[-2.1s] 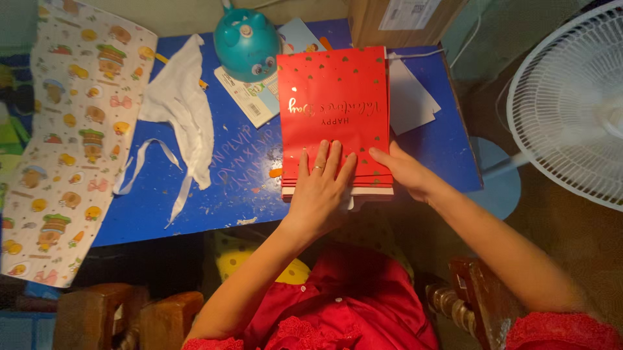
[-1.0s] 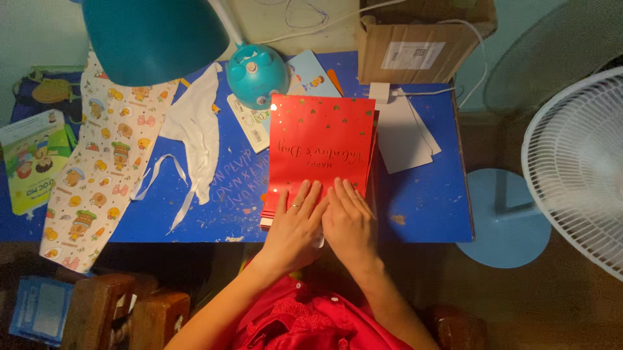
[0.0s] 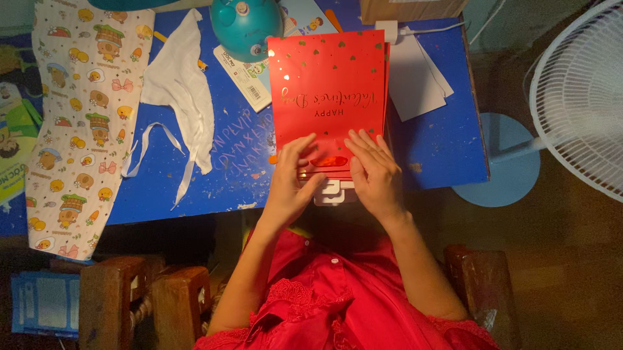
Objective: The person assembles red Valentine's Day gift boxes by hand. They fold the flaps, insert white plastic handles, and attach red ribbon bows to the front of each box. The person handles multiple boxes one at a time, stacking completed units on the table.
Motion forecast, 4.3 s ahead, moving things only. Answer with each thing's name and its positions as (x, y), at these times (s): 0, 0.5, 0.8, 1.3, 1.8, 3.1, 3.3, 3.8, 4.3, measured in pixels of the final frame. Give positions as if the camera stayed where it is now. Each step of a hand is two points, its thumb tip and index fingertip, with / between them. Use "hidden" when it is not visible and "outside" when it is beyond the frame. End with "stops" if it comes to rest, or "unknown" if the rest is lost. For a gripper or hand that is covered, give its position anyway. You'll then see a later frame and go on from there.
left hand: (323, 176)/(313, 136) (323, 174)/(323, 153) (318, 150)/(317, 143) (316, 155)/(316, 148) (336, 155)/(327, 154) (307, 156)/(310, 141) (308, 153)/(312, 142) (316, 171)/(314, 163) (308, 153)/(296, 148)
right hand: (355, 157)/(348, 140) (358, 156)/(348, 141) (374, 143)/(368, 127) (350, 145)/(349, 145) (351, 150)/(348, 143) (352, 160)/(353, 146) (334, 154)/(336, 151) (338, 150)/(338, 146) (344, 161)/(342, 155)

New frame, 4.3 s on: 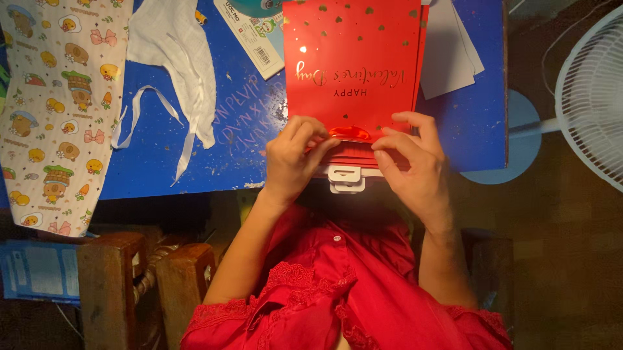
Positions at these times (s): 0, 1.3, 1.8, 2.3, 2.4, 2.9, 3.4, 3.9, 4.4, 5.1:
left hand: (336, 139)/(324, 133) (328, 132)/(318, 127) (321, 139)/(312, 140) (325, 162)/(310, 153) (322, 163)/(311, 144) (315, 139)/(314, 126) (323, 163)/(321, 120) (319, 153)/(317, 128) (323, 118)/(321, 114) (334, 138)/(326, 126)
right hand: (378, 151)/(377, 144) (363, 128)/(373, 137) (376, 135)/(379, 137) (377, 153)/(394, 145) (378, 160)/(385, 140) (394, 126)/(390, 117) (393, 108)/(393, 104) (394, 110)/(391, 109) (384, 123)/(384, 115) (368, 140)/(382, 126)

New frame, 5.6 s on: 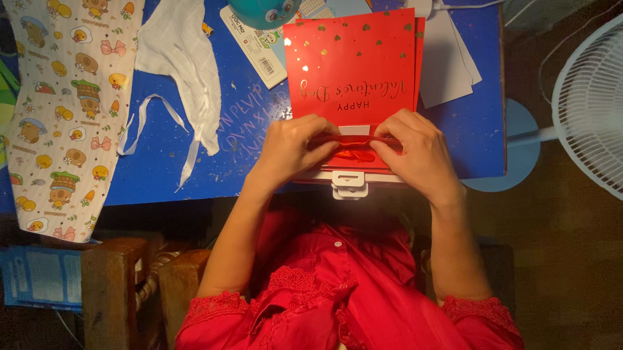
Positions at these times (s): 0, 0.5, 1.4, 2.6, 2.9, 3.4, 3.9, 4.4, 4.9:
red Valentine's Day gift bag: (351, 83) (351, 85) (352, 85) (351, 88) (347, 82) (345, 86) (342, 81) (200, 110) (197, 121)
left hand: (335, 144)/(332, 131) (334, 162)/(336, 150) (326, 153)/(326, 150) (336, 165)/(330, 128) (341, 158)/(341, 131) (344, 165)/(340, 144) (328, 151)/(334, 136) (203, 163)/(205, 149) (315, 176)/(307, 159)
right hand: (375, 144)/(382, 136) (390, 163)/(374, 152) (382, 153)/(383, 148) (385, 167)/(381, 136) (384, 147)/(379, 134) (405, 141)/(403, 135) (393, 176)/(391, 171) (387, 172)/(382, 168) (396, 170)/(393, 155)

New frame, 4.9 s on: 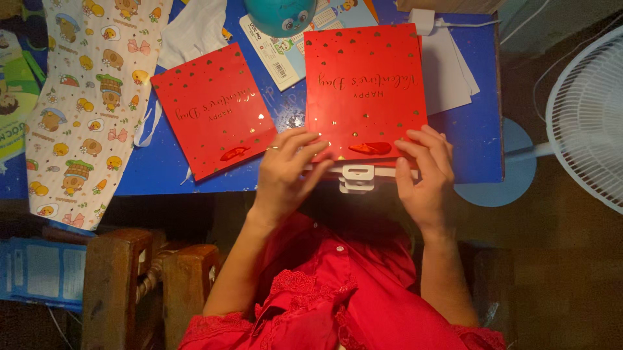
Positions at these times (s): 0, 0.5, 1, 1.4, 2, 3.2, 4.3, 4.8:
red Valentine's Day gift bag: (365, 92) (366, 79) stops
left hand: (326, 162)/(320, 145) (339, 139)/(337, 126) (344, 141)/(335, 133) (343, 140)/(334, 132) (339, 148)/(333, 150) (341, 136)/(334, 136) (346, 132)/(341, 125) (347, 137)/(348, 128)
right hand: (402, 159)/(400, 144) (402, 140)/(405, 134) (399, 130)/(397, 128) (380, 136)/(392, 136) (390, 153)/(392, 152) (385, 156)/(391, 137) (386, 128)/(390, 122) (384, 135)/(385, 128)

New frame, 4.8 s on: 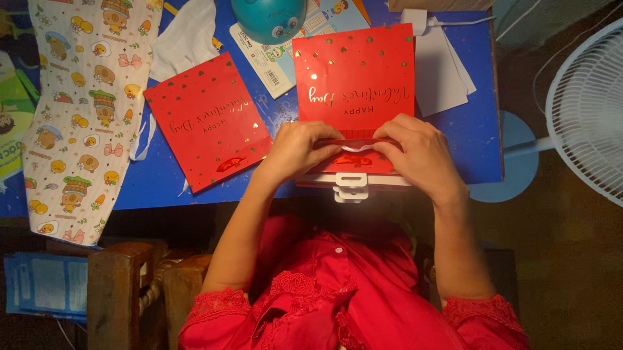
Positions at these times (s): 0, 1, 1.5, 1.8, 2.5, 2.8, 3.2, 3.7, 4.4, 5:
left hand: (340, 149)/(340, 138) (337, 160)/(340, 158) (331, 154)/(328, 152) (331, 148)/(331, 147) (338, 136)/(330, 144) (333, 143)/(333, 142) (332, 141)/(332, 141) (341, 149)/(330, 142) (328, 154)/(335, 144) (332, 156)/(336, 147)
right hand: (376, 146)/(377, 138) (386, 158)/(381, 153) (386, 152)/(391, 150) (382, 157)/(380, 148) (377, 139)/(380, 136) (373, 140)/(378, 133) (349, 145)/(355, 141) (352, 137)/(357, 136) (347, 156)/(356, 155) (348, 159)/(354, 157)

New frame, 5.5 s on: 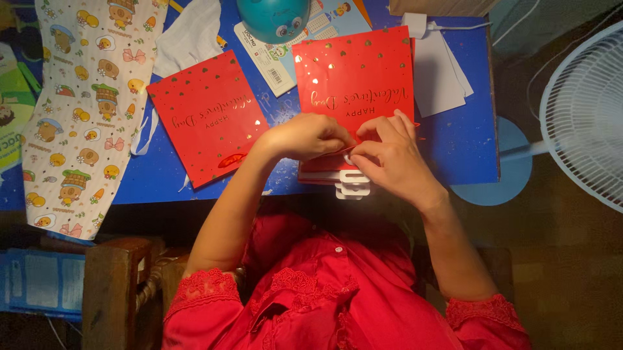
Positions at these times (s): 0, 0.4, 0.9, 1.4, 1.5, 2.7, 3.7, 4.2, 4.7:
red Valentine's Day gift bag: (354, 91) (356, 91) (358, 81) (343, 86) (343, 85) (334, 90) (326, 97) (321, 102) (323, 110)
left hand: (341, 147)/(353, 148) (338, 151)/(343, 150) (350, 132)/(352, 129) (349, 134)/(349, 135) (349, 135)/(350, 135) (337, 135)/(346, 128) (338, 139)/(347, 125) (341, 124)/(348, 110) (347, 125)/(353, 109)
right hand: (354, 160)/(358, 159) (357, 162)/(359, 160) (381, 146)/(381, 133) (383, 135)/(392, 130) (379, 134)/(389, 134) (381, 117)/(376, 116) (367, 124)/(365, 118) (363, 128)/(354, 111) (366, 138)/(354, 116)

